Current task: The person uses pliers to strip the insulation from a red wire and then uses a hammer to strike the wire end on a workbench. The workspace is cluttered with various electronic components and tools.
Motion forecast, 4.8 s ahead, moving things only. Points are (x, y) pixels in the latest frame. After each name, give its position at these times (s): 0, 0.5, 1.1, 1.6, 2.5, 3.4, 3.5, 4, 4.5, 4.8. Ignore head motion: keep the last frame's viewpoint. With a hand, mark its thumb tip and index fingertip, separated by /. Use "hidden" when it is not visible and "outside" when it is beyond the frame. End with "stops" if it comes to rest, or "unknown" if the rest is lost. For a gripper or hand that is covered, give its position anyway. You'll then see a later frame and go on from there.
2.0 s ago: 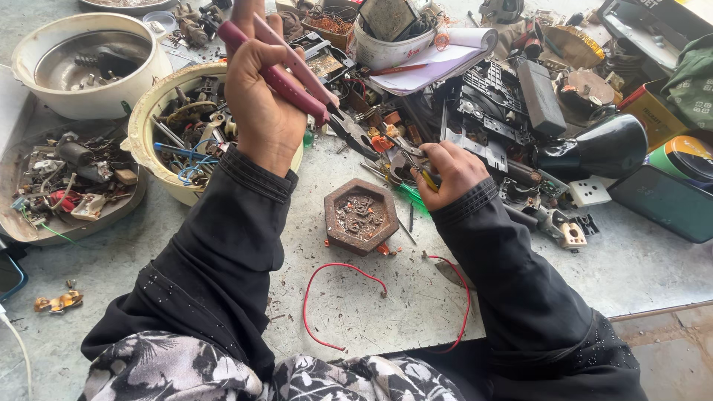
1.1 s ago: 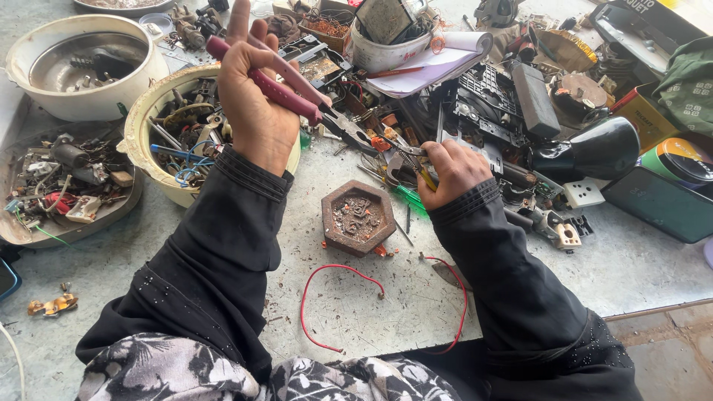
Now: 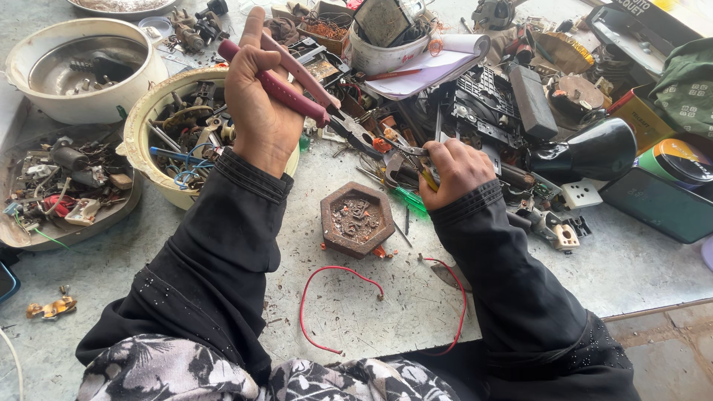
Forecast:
large pliers with maroon and pink handles: (317, 106) (318, 105) (310, 95) (316, 98) (306, 94) (298, 99) (296, 99) (295, 100) (298, 103) (296, 107)
small cutter with yellow and red handles: (422, 166) (423, 165) (418, 157) (424, 155) (415, 160) (411, 169) (409, 170) (400, 177) (396, 179) (395, 185)
small orange plastic component: (383, 140) (384, 140) (394, 125) (402, 123) (395, 123) (382, 140) (380, 141) (378, 142) (373, 143) (369, 149)
left hand: (272, 55)/outside (267, 55)/outside (248, 52)/outside (253, 55)/(233, 15) (238, 41)/outside (190, 16)/outside (189, 14)/outside (194, 11)/(218, 4) (203, 11)/(229, 23) (203, 9)/(230, 19)
right hand: (423, 176)/(428, 148) (425, 177)/(431, 144) (404, 171)/(426, 164) (408, 166)/(428, 155) (397, 174)/(420, 168) (402, 179)/(426, 179) (400, 179)/(424, 179) (389, 202)/(399, 200) (394, 218)/(399, 220) (396, 229)/(399, 232)

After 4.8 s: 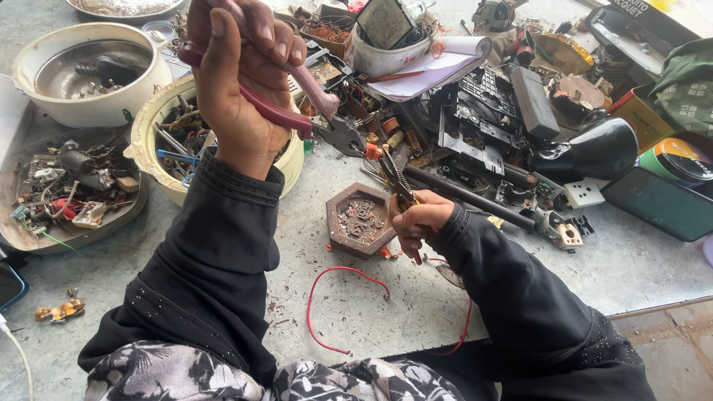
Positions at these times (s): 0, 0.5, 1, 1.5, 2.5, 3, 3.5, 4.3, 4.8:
large pliers with maroon and pink handles: (303, 109) (312, 110) (311, 119) (318, 110) (335, 126) (347, 133) (361, 153) (404, 122) (416, 137)
small cutter with yellow and red handles: (399, 186) (409, 184) (412, 179) (408, 181) (415, 180) (424, 175) hidden hidden hidden
small orange plastic component: (373, 150) (389, 151) (338, 184) (338, 184) (338, 184) (338, 184) (385, 163) hidden hidden
left hand: (212, 13)/(238, 23) (211, 11)/(237, 25) (254, 18)/(256, 31) (303, 31)/(313, 27) (342, 63)/(344, 40) (357, 107)/(384, 90) (387, 147)/(390, 145) (405, 148)/(435, 126) (414, 165)/(430, 142)
right hand: (400, 230)/(403, 233) (398, 218)/(399, 217) (401, 205)/(409, 198) (403, 198)/(415, 175) (408, 194)/(419, 170) (416, 182)/(435, 145) (382, 166)/(373, 146) (401, 152)/(393, 130) (389, 168)/(387, 125)

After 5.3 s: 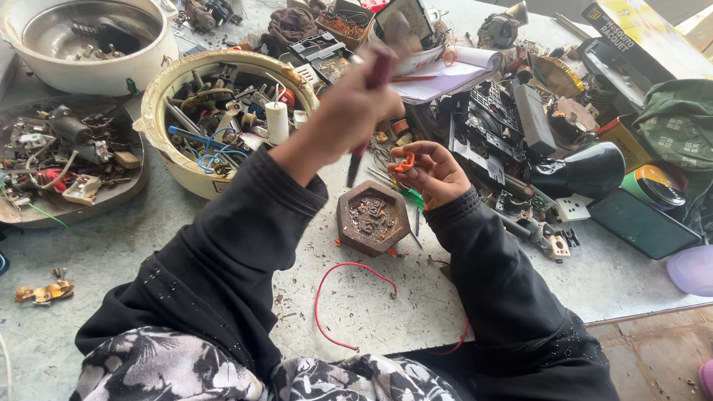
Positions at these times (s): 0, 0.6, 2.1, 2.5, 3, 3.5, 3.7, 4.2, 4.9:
large pliers with maroon and pink handles: (370, 111) (357, 89) (352, 100) (343, 105) (300, 81) (281, 65) (278, 65) (273, 60) (263, 78)
small cutter with yellow and red handles: hidden hidden (429, 189) (429, 189) (422, 177) (419, 174) (422, 177) (456, 130) (482, 134)
small orange plastic component: (402, 163) (402, 169) (413, 170) (404, 175) (384, 140) (380, 133) (380, 134) (378, 133) (380, 156)
left hand: (395, 100)/(403, 73) (357, 46)/outside (333, 49)/outside (306, 23)/(316, 11) outside outside outside outside outside
right hand: (409, 170)/(407, 147) (406, 180)/(411, 156) (402, 178)/(414, 168) (393, 184)/(405, 169) (418, 193)/(443, 172) (412, 218)/(439, 174) (423, 205)/(435, 173) (468, 150)/(463, 137) (499, 173)/(466, 122)

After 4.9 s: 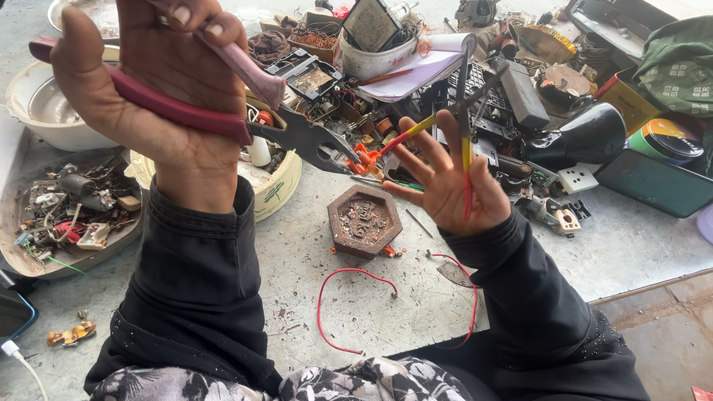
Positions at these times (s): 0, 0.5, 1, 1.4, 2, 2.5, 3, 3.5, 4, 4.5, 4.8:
large pliers with maroon and pink handles: (236, 106) (238, 95) (242, 91) (295, 114) (298, 116) (293, 125) (298, 136) (357, 192) (299, 125) (283, 111) (307, 123)
small cutter with yellow and red handles: (459, 120) (418, 175) (416, 182) (431, 189) (428, 178) (408, 182) (398, 187) (389, 202) (399, 181) stops
small orange plastic component: (363, 159) (365, 147) (379, 146) (415, 177) (415, 151) (396, 148) (382, 143) (376, 145) (371, 146) (369, 135) (386, 151)
left hand: (90, 30)/(160, 38) (99, 31)/(168, 35) (94, 21)/(167, 18) (181, 38)/(234, 14) (192, 63)/(213, 26) (199, 97)/(185, 13) (266, 136)/(226, 43) (378, 212)/(402, 170) (240, 74)/(223, 25) (197, 52)/(189, 25) (239, 69)/(223, 35)
right hand: (483, 157)/(444, 111) (412, 216)/(387, 167) (401, 193)/(444, 176) (412, 199)/(447, 162) (424, 187)/(430, 150) (405, 199)/(398, 172) (406, 203)/(382, 193) (402, 199)/(378, 206) (398, 196)/(400, 169) stops

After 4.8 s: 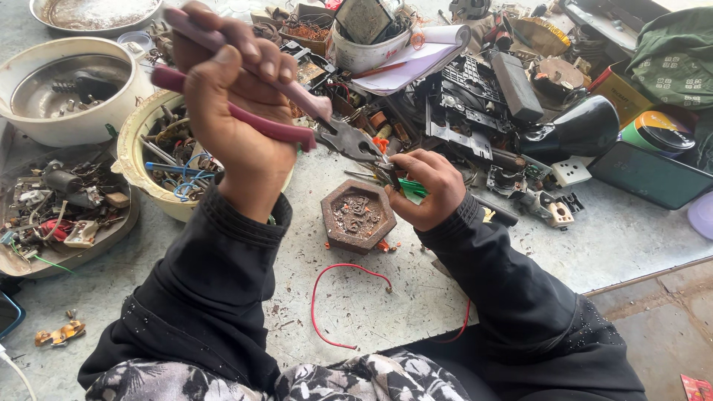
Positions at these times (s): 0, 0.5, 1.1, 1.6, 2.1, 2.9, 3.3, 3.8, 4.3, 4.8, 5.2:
large pliers with maroon and pink handles: (299, 117) (311, 117) (323, 117) (344, 138) (362, 158) (363, 152) (360, 162) (356, 161) (356, 161) (339, 144) (321, 134)
small cutter with yellow and red handles: (391, 175) (383, 189) (387, 186) (380, 195) (381, 201) (382, 198) (385, 200) stops
small orange plastic component: (380, 145) (364, 163) (366, 167) (365, 178) (358, 193) (351, 183) (337, 187) (337, 187) (341, 185) (344, 183) (347, 181)
left hand: (228, 61)/(210, 25) (226, 29)/(251, 41) (257, 27)/(280, 16) (320, 81)/(349, 39) (362, 106)/(395, 52) (372, 123)/(389, 70) (363, 138)/(410, 76) (338, 135)/(397, 102) (353, 132)/(404, 128) (338, 99)/(384, 80) (320, 81)/(348, 39)
right hand: (391, 191)/(392, 160) (384, 207)/(376, 177) (388, 206)/(384, 171) (383, 212)/(378, 183) (386, 220)/(378, 192) (385, 218)/(382, 191) (391, 220)/(381, 194) (393, 219)/(385, 191) stops

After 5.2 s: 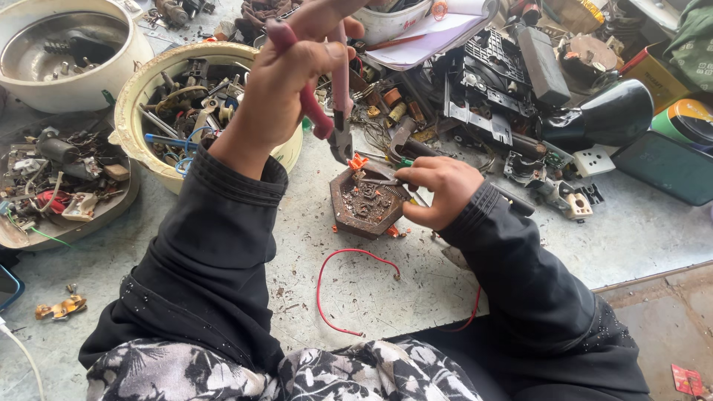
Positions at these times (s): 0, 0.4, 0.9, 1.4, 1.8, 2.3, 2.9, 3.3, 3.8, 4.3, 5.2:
large pliers with maroon and pink handles: (332, 111) (337, 119) (342, 123) (333, 121) (320, 110) (327, 115) (343, 124) (339, 123) (311, 103) (317, 106) (306, 102)
small cutter with yellow and red handles: (398, 185) (393, 188) (392, 187) (391, 187) (391, 186) (393, 183) (393, 184) (391, 186) (395, 171) (396, 169) (395, 198)
small orange plastic component: (356, 163) (357, 163) (359, 165) (358, 167) (356, 168) (360, 165) (363, 164) (361, 165) (354, 144) (366, 146) (354, 124)
left hand: (334, 53)/(366, 5) (338, 67)/(377, 10) (354, 72)/(393, 37) (346, 42)/(372, 30) (310, 40)/outside (325, 48)/outside (352, 94)/(383, 28) (342, 57)/outside (278, 3)/(296, 9) outside/(278, 9) (276, 31)/(267, 10)
right hand: (406, 204)/(398, 176) (401, 208)/(391, 179) (399, 209)/(391, 179) (400, 208)/(388, 178) (400, 208)/(391, 179) (399, 204)/(392, 175) (397, 205)/(392, 177) (396, 207)/(388, 179) (405, 191)/(403, 161) (398, 188)/(400, 152) (406, 262)/(380, 170)

